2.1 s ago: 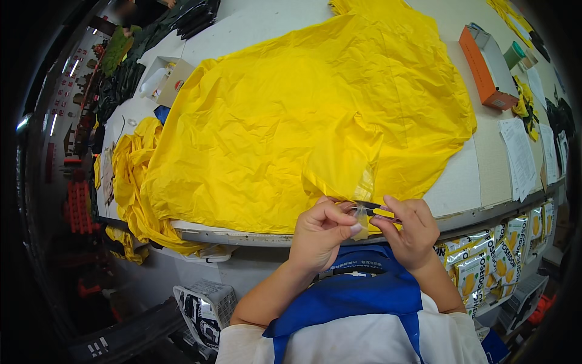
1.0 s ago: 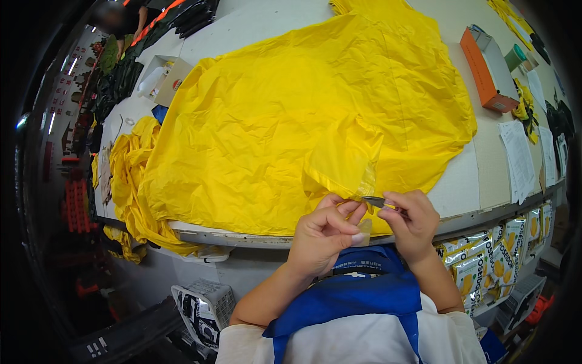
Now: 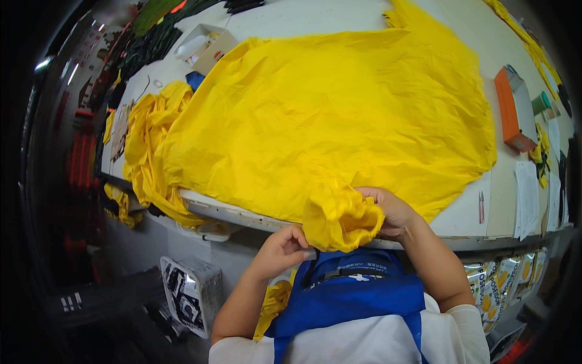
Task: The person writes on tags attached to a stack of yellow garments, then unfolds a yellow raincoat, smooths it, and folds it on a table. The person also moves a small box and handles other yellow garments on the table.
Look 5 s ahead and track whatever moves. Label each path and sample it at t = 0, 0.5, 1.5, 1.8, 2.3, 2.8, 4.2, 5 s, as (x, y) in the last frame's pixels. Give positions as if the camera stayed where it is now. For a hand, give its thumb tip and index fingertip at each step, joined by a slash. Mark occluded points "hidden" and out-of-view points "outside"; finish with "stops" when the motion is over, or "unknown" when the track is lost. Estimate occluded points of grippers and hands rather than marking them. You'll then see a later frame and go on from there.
yellow raincoat: (332, 123) (294, 139) (307, 134) (313, 128) (309, 131) (329, 116) (358, 136) (312, 100)
left hand: (309, 257)/(303, 244) (293, 232)/(292, 226) (228, 162)/(227, 164) (253, 180)/(253, 174) (235, 154)/(228, 139) (230, 83)/(215, 78) (323, 141)/(314, 141) (227, 87)/(209, 68)
right hand: (356, 207)/(337, 197) (329, 223)/(321, 209) (374, 231)/(369, 209) (382, 208)/(387, 185) (415, 208)/(426, 187) (454, 189)/(457, 179) (462, 54)/(468, 56) (456, 58)/(466, 50)

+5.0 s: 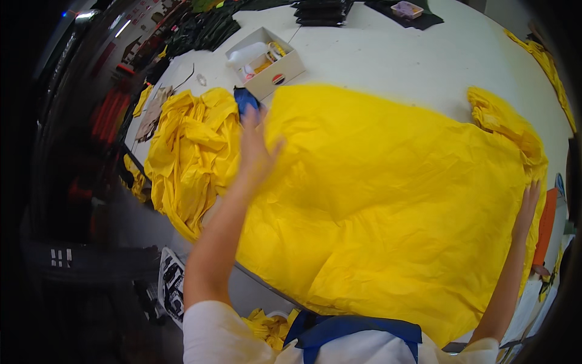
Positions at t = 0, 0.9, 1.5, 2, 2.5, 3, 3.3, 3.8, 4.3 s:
yellow raincoat: (382, 205) (400, 234) (398, 238) (385, 249) (403, 233) (414, 232) (424, 235) (421, 236) (416, 236)
left hand: (282, 141)/(264, 109) (300, 257)/(305, 256) (264, 263)/(240, 253) (236, 270)/(228, 263) (325, 225)/(315, 206) (421, 315)/(422, 314) (424, 300)/(426, 303) (412, 288)/(414, 273) (397, 295)/(417, 285)
right hand: (527, 189)/(538, 179) (446, 332)/(472, 322) (422, 347)/(434, 333) (434, 347)/(440, 340) (485, 257)/(489, 259) (480, 256)/(484, 256) (479, 255)/(484, 253) (478, 254)/(484, 250) (440, 307)/(457, 283)

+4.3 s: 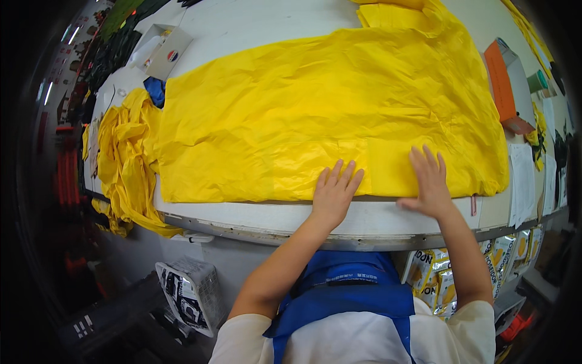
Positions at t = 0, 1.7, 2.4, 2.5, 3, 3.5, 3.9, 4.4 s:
yellow raincoat: (332, 118) (310, 145) (395, 131) (393, 127) (373, 131) (392, 137) (364, 125) (309, 131)
left hand: (346, 191)/(361, 171) (230, 191)/(227, 172) (436, 5)/(439, 17) (454, 19)/(452, 22) (323, 90)/(337, 94) (418, 55)/(410, 55) (277, 84)/(258, 72) (310, 166)/(298, 140)
right hand: (408, 192)/(411, 155) (418, 206)/(420, 181) (428, 103)/(427, 82) (429, 103)/(428, 83) (431, 127)/(431, 109) (488, 145)/(488, 143) (467, 152)/(469, 144) (351, 154)/(351, 122)

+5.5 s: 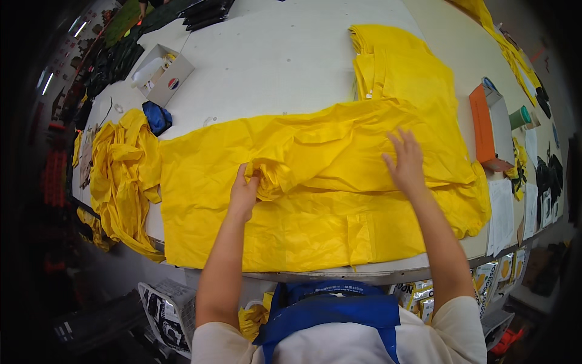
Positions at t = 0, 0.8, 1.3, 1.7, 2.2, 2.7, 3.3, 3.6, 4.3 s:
yellow raincoat: (327, 187) (306, 186) (307, 187) (304, 185) (312, 226) (339, 226) (301, 233) (280, 231) (279, 237)
left hand: (259, 174)/(256, 166) (229, 159)/(230, 153) (247, 131)/(242, 130) (243, 132)/(246, 125) (261, 266)/(257, 260) (275, 258)/(280, 252) (298, 246)/(291, 226) (251, 235)/(239, 217) (150, 249)/(153, 235)
right hand: (384, 158)/(388, 137) (405, 120)/(399, 109) (406, 113)/(405, 107) (418, 115)/(418, 105) (428, 246)/(430, 244) (468, 184)/(468, 182) (340, 254)/(335, 233) (343, 251)/(340, 232) (294, 266)/(307, 232)

